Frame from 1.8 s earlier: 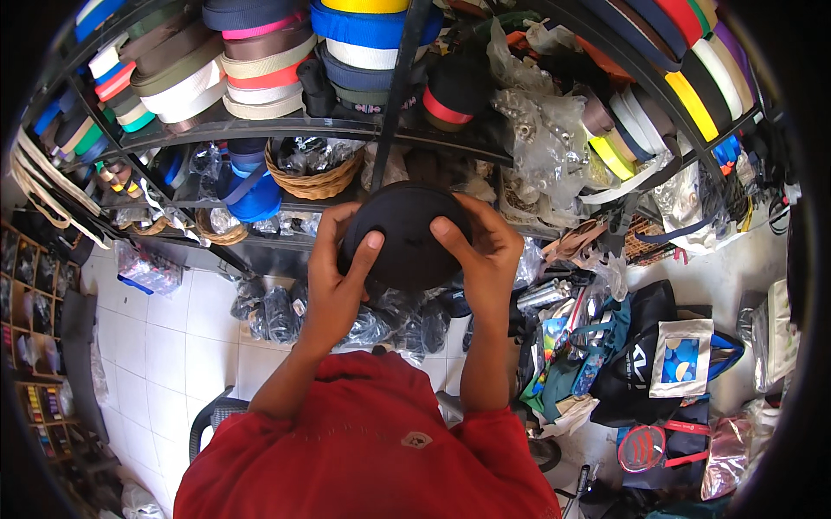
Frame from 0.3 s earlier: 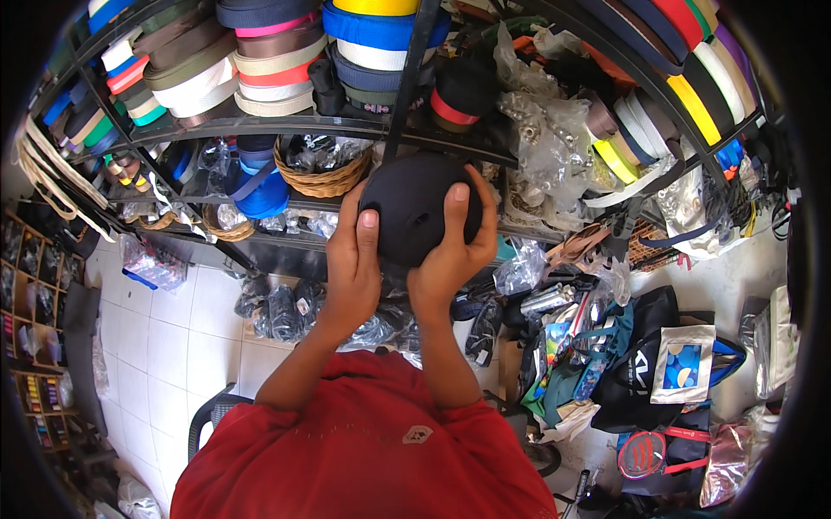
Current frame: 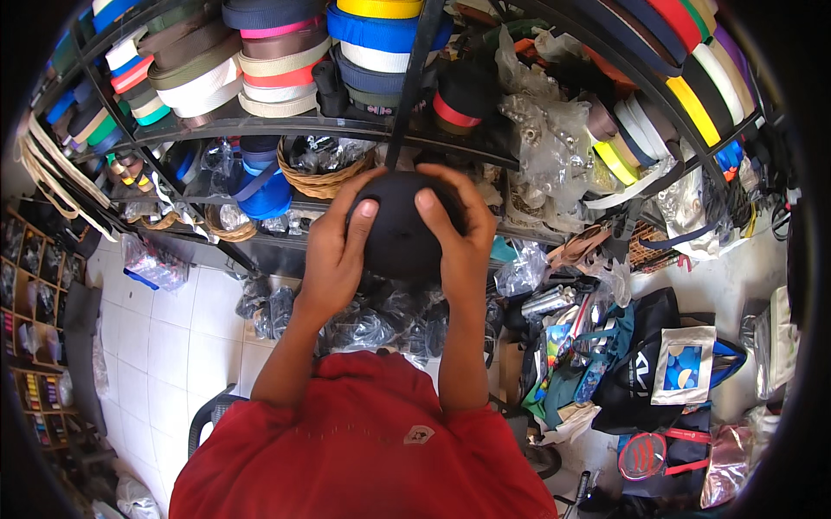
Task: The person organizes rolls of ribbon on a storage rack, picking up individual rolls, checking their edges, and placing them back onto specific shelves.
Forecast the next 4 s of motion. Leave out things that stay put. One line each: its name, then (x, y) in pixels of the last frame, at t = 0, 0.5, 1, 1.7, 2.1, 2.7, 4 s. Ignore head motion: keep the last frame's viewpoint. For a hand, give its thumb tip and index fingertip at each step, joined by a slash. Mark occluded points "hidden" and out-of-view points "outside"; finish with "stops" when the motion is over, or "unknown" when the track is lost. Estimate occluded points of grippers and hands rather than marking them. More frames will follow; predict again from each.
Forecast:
black webbing roll: (404, 226) (407, 230) (411, 219) (461, 180) (469, 165) (397, 190) (488, 68)
left hand: (363, 195)/(374, 173) (365, 198)/(380, 185) (349, 209)/(370, 187) (416, 169)/(415, 143) (425, 167)/(412, 146) (360, 199)/(358, 189) (469, 72)/(439, 61)
right hand: (430, 190)/(432, 173) (442, 185)/(436, 170) (467, 207)/(460, 187) (517, 180)/(510, 160) (513, 172)/(514, 152) (453, 101)/(486, 62) (474, 96)/(521, 48)

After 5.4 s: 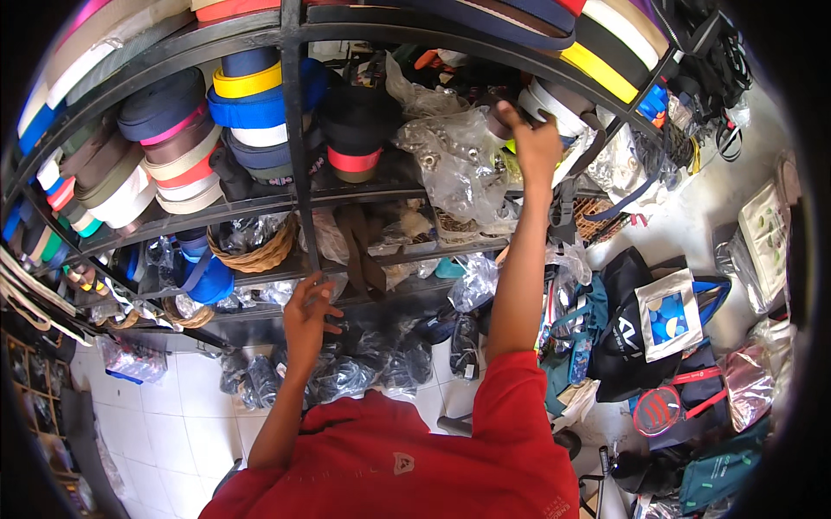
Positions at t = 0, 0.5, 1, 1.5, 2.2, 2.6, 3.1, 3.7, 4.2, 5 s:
small brown ribbon roll: (501, 121) (497, 102) (390, 83) (359, 90) stops
small cream ribbon roll: hidden hidden hidden hidden hidden hidden (490, 82) (360, 68) stops
left hand: (328, 291)/(318, 273) (327, 304)/(321, 285) (373, 199)/(348, 151) (381, 195)/(354, 146) (368, 204)/(344, 158) (385, 202)/(360, 155) (382, 205)/(354, 156) (388, 195)/(363, 133) (388, 198)/(358, 138) (397, 198)/(354, 149)
right hand: (502, 105)/(538, 116) (497, 96)/(527, 112) (373, 92)/(416, 62) (338, 104)/(379, 66) (452, 79)/(473, 74) (472, 108)/(504, 120) (489, 78)/(513, 84) (344, 74)/(378, 51) (347, 84)/(394, 47) (327, 133)/(391, 50)

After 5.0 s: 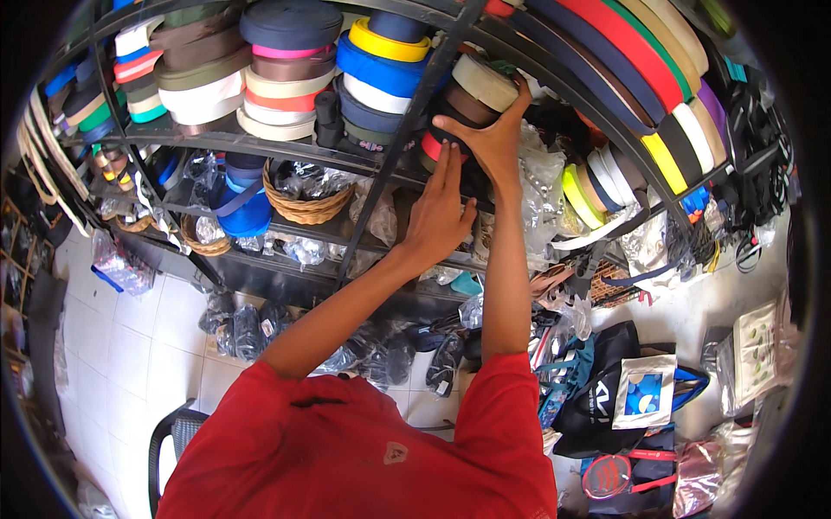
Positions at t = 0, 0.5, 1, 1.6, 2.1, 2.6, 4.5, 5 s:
left hand: (471, 203)/(451, 146) (454, 210)/(447, 159) (451, 212)/(446, 159) (422, 257)/(426, 248) (449, 271)/(472, 271) (447, 289)/(444, 270) unknown
right hand: (437, 122)/(514, 76) (451, 123)/(516, 74) (447, 116)/(521, 76) (508, 150)/(529, 141) (435, 323)/(457, 266) (427, 315)/(435, 279) (321, 354)/(319, 343) (294, 374)/(292, 362)

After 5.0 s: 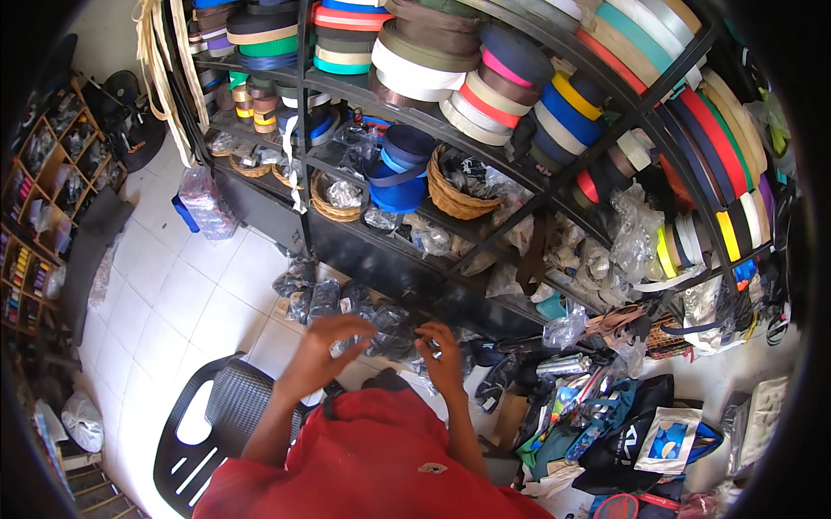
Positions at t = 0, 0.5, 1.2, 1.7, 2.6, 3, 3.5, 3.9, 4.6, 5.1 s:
large navy webbing roll: (409, 145) (409, 145) (402, 161) (403, 166) (411, 162) (397, 149) (391, 156) (388, 199) (387, 206) (386, 208)
left hand: (367, 346)/(373, 335) (386, 290)/(392, 284) (404, 142)/(392, 156) (406, 147)/(392, 151) (413, 141)/(403, 144) (398, 144)/(387, 141) (375, 163)/(369, 156) (370, 192)/(369, 180) (367, 202)/(375, 188) (362, 195)/(371, 182)
right hand: (417, 343)/(418, 332) (427, 321)/(427, 310) (486, 344)/(486, 339) (446, 339)/(447, 335) (440, 353)/(442, 347) (436, 344)/(437, 340) (430, 296)/(431, 291) (421, 204)/(426, 191) (412, 202)/(412, 181) (433, 211)/(431, 189)

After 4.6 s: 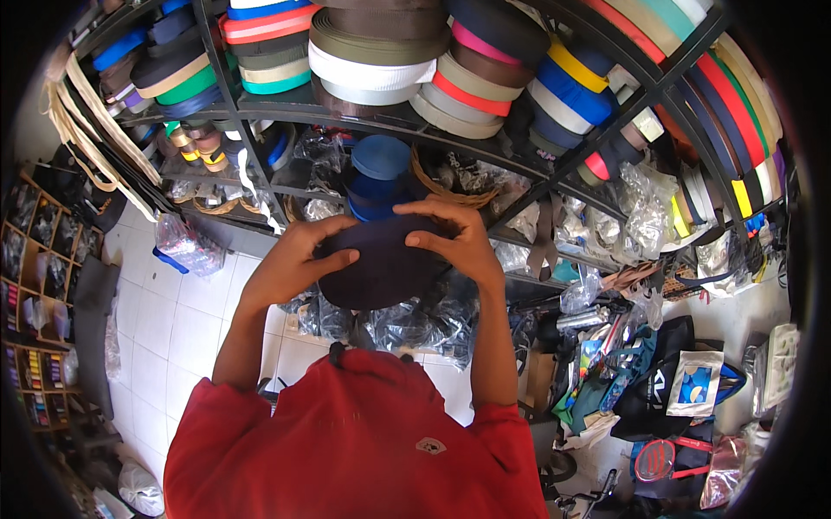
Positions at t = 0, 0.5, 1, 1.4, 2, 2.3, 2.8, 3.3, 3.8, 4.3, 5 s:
large navy webbing roll: (380, 262) (380, 276) (372, 239) (391, 233) (447, 264) (469, 314) (488, 337) (465, 327) (434, 306) (393, 315) (309, 313)
left hand: (355, 258)/(360, 233) (348, 261)/(354, 235) (316, 224)/(320, 194) (324, 231)/(322, 199) (396, 276)/(390, 240) (444, 296)/(445, 263) (465, 317)/(464, 288) (437, 307)/(433, 274) (403, 289)/(392, 257) (370, 307)/(363, 268) (309, 306)/(299, 274)
right hand: (407, 243)/(401, 215) (436, 255)/(428, 227) (453, 245)/(451, 216) (462, 240)/(471, 204) (505, 257)/(516, 241) (500, 295)/(511, 277) (530, 316)/(535, 300) (520, 308)/(518, 290) (500, 309)/(500, 275) (450, 289)/(452, 270) (337, 292)/(334, 272)

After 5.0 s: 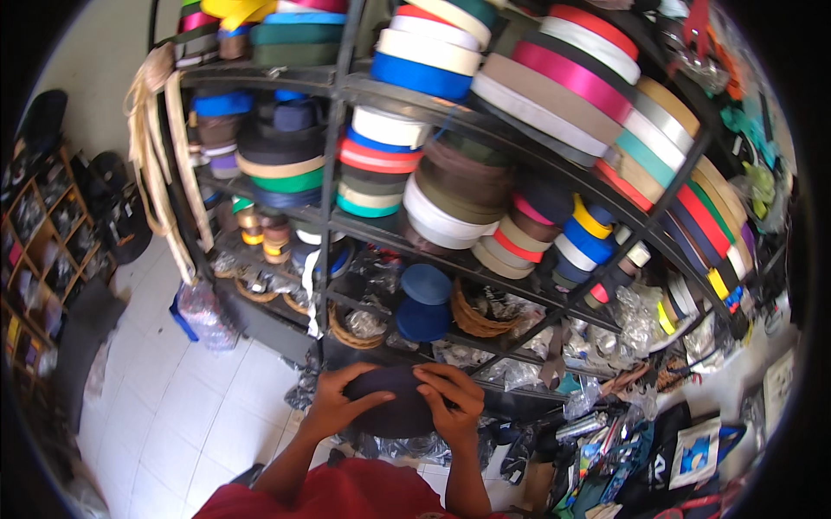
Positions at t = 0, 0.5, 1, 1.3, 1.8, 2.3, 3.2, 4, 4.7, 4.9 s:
large navy webbing roll: (392, 401) (397, 389) (434, 400) (456, 390) (529, 434) (564, 488) (578, 456) (536, 416) (650, 330) (658, 287)
left hand: (391, 395)/(383, 370) (379, 377)/(374, 354) (413, 374)/(407, 351) (421, 359)/(422, 348) (499, 417)/(496, 401) (555, 473)/(554, 460) (564, 440)/(560, 427) (502, 392)/(510, 400) (638, 355)/(627, 338) (635, 366)/(629, 352)
right hand: (420, 385)/(422, 370) (442, 401)/(455, 375) (485, 410)/(491, 396) (477, 424)/(510, 402) (572, 447)/(576, 429) (593, 473)/(595, 460) (610, 456)/(612, 442) (560, 437)/(574, 421) (666, 354)/(666, 343) (674, 305)/(672, 297)

